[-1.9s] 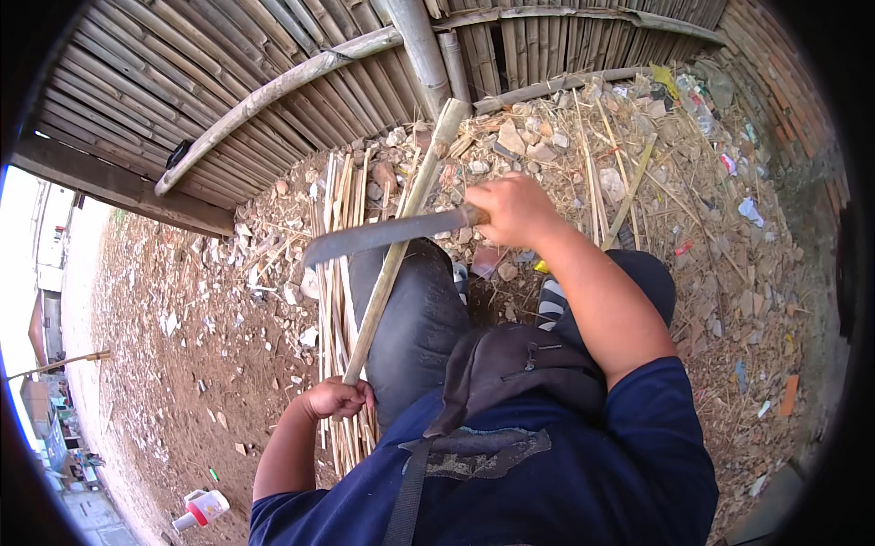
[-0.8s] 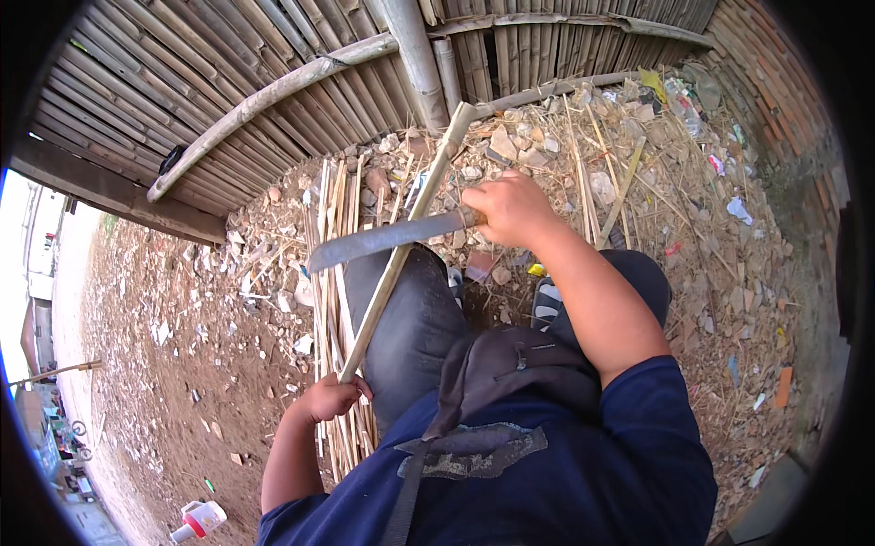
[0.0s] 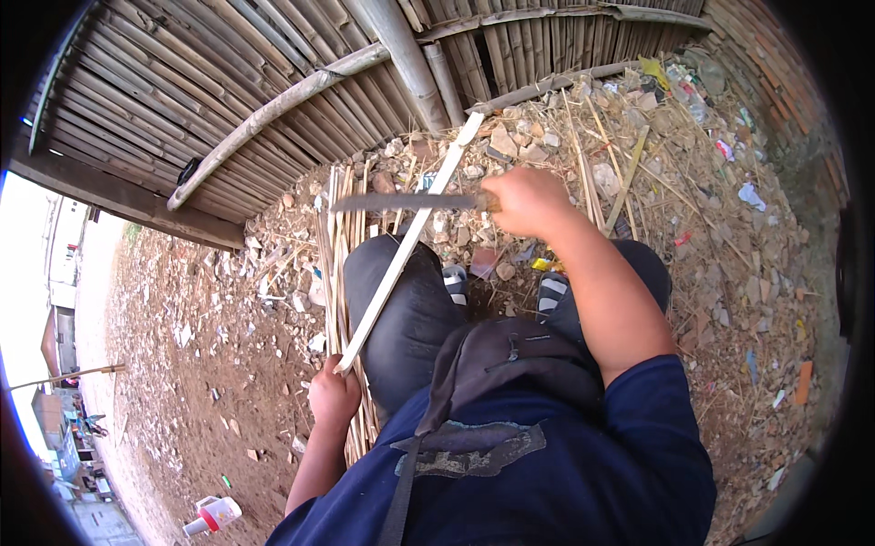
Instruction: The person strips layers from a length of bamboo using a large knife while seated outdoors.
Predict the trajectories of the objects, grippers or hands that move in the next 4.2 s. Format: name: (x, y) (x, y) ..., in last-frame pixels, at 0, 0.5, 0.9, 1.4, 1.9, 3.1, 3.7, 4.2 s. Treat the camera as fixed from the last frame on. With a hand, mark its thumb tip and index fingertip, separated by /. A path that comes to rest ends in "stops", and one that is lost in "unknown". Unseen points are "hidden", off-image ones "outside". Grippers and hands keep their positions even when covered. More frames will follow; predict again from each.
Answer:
large machete knife: (435, 201) (440, 195) (449, 152) (465, 156) (463, 188) (447, 197) (459, 166) (447, 195)
left hand: (344, 373)/(343, 363) (341, 367)/(340, 356) (335, 369)/(332, 351) (332, 356)/(327, 344) (337, 362)/(335, 347) (335, 354)/(331, 339) (324, 363)/(318, 346) (335, 357)/(325, 351)
right hand: (508, 213)/(496, 204) (504, 211)/(495, 202) (514, 185)/(511, 172) (520, 182)/(517, 171) (511, 206)/(504, 198) (502, 213)/(496, 207) (521, 196)/(513, 181) (506, 213)/(497, 200)

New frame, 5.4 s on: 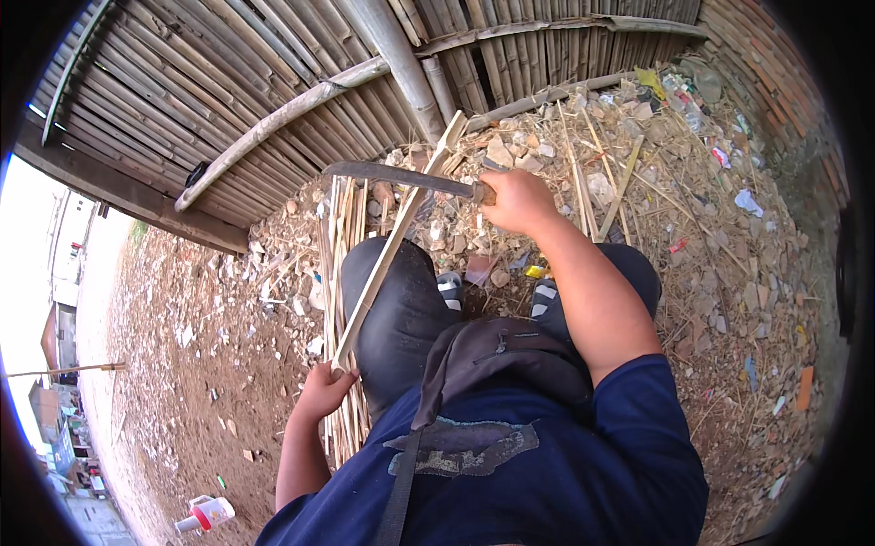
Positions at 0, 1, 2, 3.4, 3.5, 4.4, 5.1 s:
large machete knife: (429, 182) (446, 169) (486, 128) (514, 118) (503, 132) (487, 159) (482, 157)
long flat bamboo strip: (392, 243) (400, 250) (406, 251) (410, 237) (409, 244) (405, 256) (401, 257)
left hand: (356, 373)/(347, 379) (355, 383)/(351, 391) (341, 369)/(332, 372) (346, 364)/(342, 359) (346, 363)/(342, 355) (338, 368)/(336, 369) (340, 366)/(337, 367)
right hand: (488, 203)/(483, 189) (499, 196)/(496, 181) (502, 189)/(512, 188) (520, 181)/(527, 176) (519, 191)/(524, 183) (517, 211)/(517, 199) (514, 209)/(517, 198)

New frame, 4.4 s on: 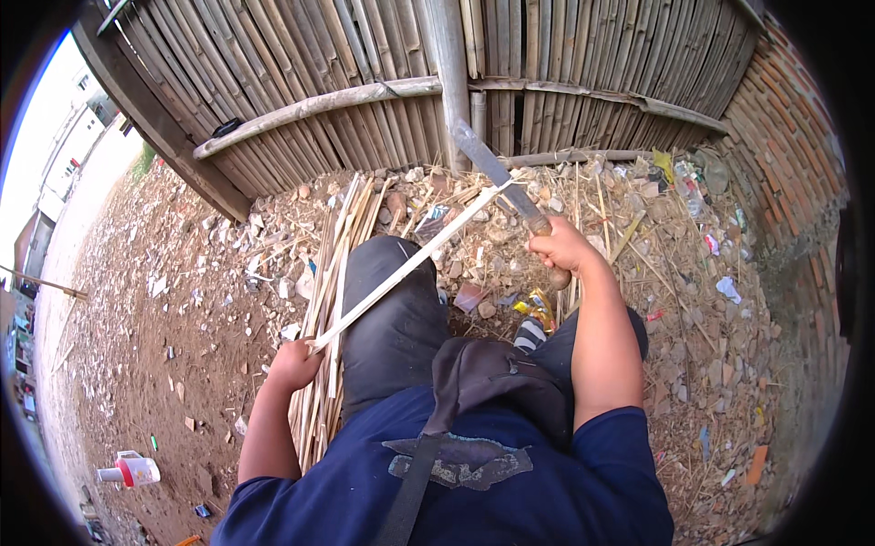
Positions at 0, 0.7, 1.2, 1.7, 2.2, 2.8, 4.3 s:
large machete knife: (514, 194) (510, 191) (542, 173) (535, 169) (529, 175) (528, 180) (508, 197)
right hand: (529, 246)/(530, 236) (527, 243)/(530, 235) (543, 228)/(549, 226) (542, 230)/(546, 225) (542, 234)/(545, 229) (540, 235)/(543, 230) (525, 248)/(526, 240)

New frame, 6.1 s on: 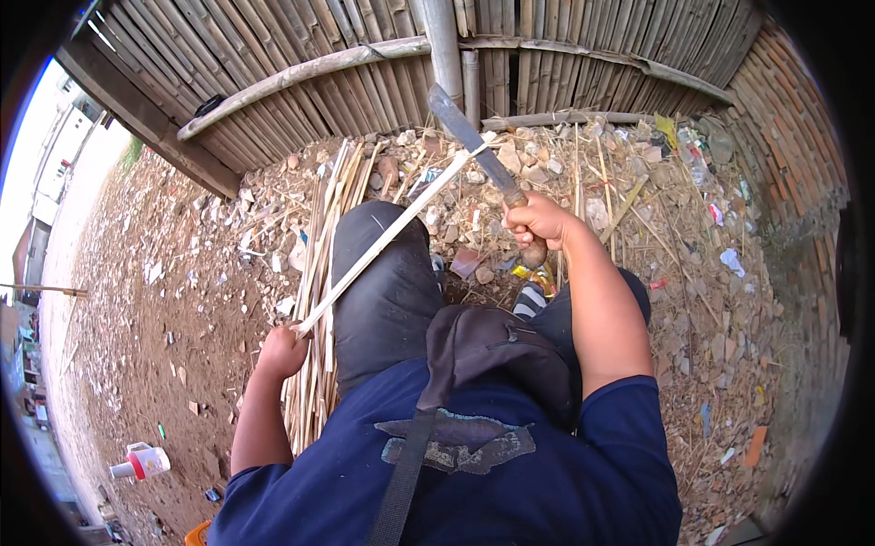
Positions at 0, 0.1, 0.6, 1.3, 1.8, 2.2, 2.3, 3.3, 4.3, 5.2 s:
large machete knife: (494, 168) (497, 170) (491, 165) (501, 125) (437, 197) (438, 201) (432, 207) (428, 220) (452, 186) (427, 215)
long flat bamboo strip: (391, 232) (394, 232) (391, 230) (392, 224) (393, 215) (396, 218) (394, 218) (400, 222) (416, 215) (417, 213)
left hand: (300, 337)/(306, 338) (299, 336)/(306, 336) (301, 337)/(306, 335) (314, 334)/(319, 335) (319, 329)/(320, 331) (315, 327)/(316, 332) (315, 329)/(315, 333) (315, 331)/(319, 330) (323, 324)/(323, 311) (325, 325)/(323, 315)
right hand: (506, 222)/(512, 217) (509, 224)/(515, 218) (501, 222)/(505, 216) (511, 188)/(516, 178) (490, 221)/(492, 198) (492, 227)/(495, 208) (485, 228)/(490, 212) (486, 222)/(487, 212) (501, 216)/(508, 202) (487, 223)/(493, 210)

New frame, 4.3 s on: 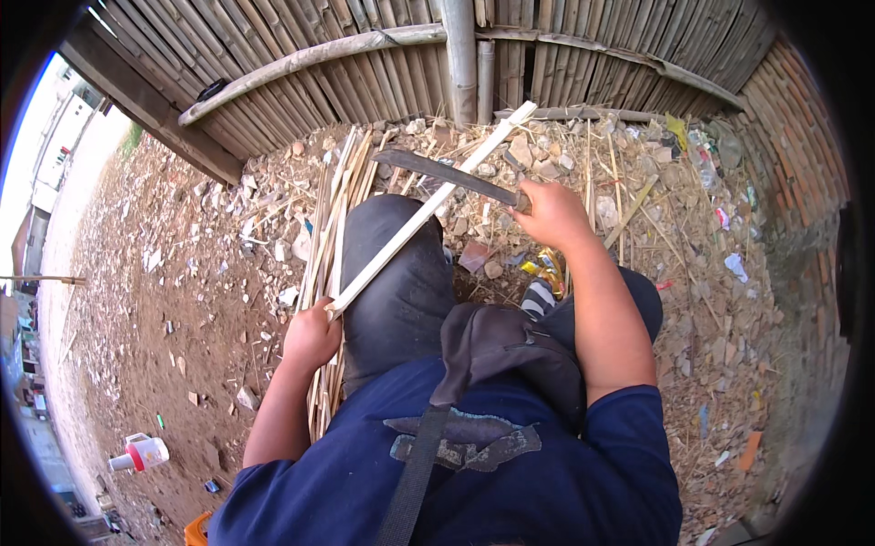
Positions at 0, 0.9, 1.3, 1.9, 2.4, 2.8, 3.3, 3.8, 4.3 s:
large machete knife: (468, 180) (441, 210) (457, 189) (448, 204) (451, 188) (483, 153) (465, 181) (460, 188) (457, 186)
left hand: (330, 320)/(330, 306) (332, 321)/(329, 310) (331, 317)/(328, 304) (333, 313)/(331, 298) (329, 317)/(329, 299) (323, 319)/(323, 300) (332, 316)/(328, 305) (342, 323)/(331, 312) (331, 323)/(324, 323)
right hand: (517, 214)/(524, 199) (503, 220)/(509, 207) (508, 215)/(511, 203) (502, 221)/(505, 211) (502, 218)/(505, 204) (519, 199)/(524, 183) (525, 211)/(525, 194) (520, 218)/(523, 198) (513, 207)/(512, 193)

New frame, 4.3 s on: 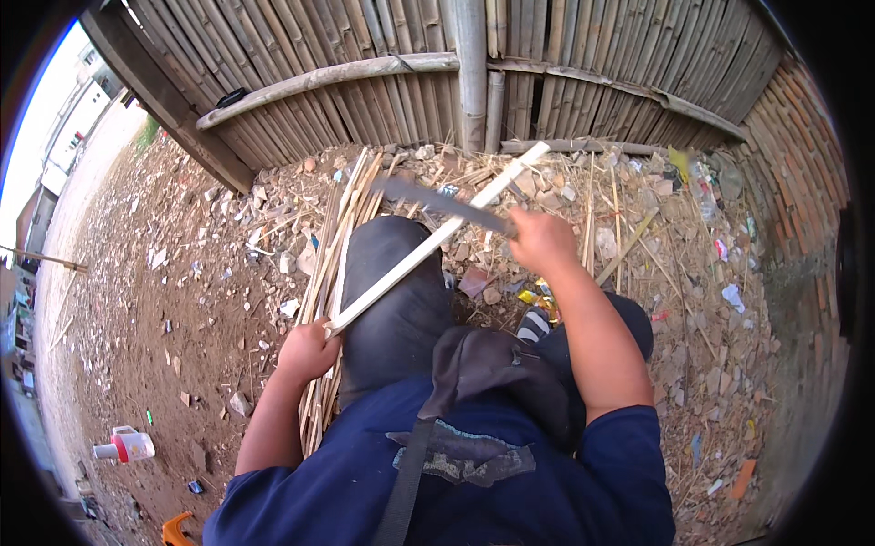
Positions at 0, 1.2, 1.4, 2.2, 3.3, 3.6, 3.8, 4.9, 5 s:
large machete knife: (465, 212) (511, 179) (504, 175) (526, 177) (526, 181) (521, 181) (473, 229) (515, 180) (515, 178)
right hand: (517, 234)/(517, 222) (544, 227)/(552, 211) (546, 222)/(556, 208) (546, 224)/(558, 213) (548, 223)/(561, 212) (551, 227)/(565, 216) (519, 251)/(523, 237) (550, 223)/(567, 206) (548, 225)/(566, 209)

